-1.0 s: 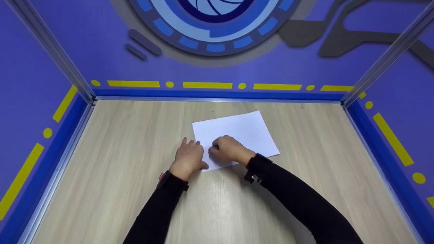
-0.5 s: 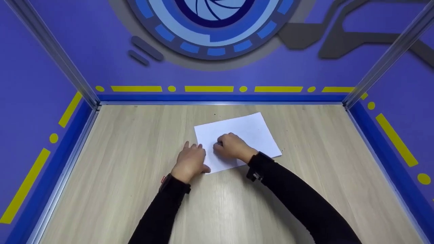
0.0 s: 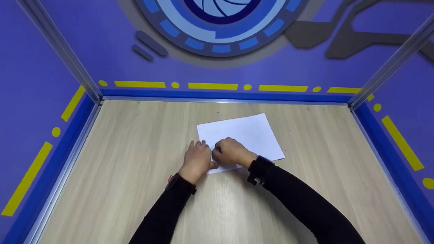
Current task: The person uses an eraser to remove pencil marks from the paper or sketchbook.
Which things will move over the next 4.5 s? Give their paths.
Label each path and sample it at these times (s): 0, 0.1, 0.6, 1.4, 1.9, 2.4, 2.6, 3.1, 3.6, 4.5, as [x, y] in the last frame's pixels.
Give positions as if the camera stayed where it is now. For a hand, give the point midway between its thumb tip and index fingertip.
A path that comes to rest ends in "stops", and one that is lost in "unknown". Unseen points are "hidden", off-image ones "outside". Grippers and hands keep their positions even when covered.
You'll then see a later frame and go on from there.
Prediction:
small dark eraser: [217, 150] [217, 146] [218, 152] [240, 131] [230, 130] [263, 123] [257, 125] [218, 136] [249, 129] [228, 143]
right hand: [218, 155] [218, 151] [221, 158] [240, 137] [231, 139] [264, 130] [258, 133] [222, 144] [250, 136] [231, 151]

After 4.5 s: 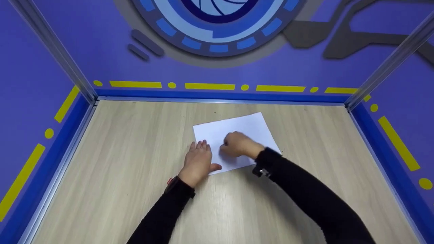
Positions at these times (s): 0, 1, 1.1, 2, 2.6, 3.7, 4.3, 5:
small dark eraser: [225, 144] [263, 136] [254, 140] [254, 141] [257, 134] [260, 127] [234, 133] [223, 134]
right hand: [229, 152] [264, 144] [256, 147] [256, 149] [259, 141] [261, 133] [234, 141] [224, 141]

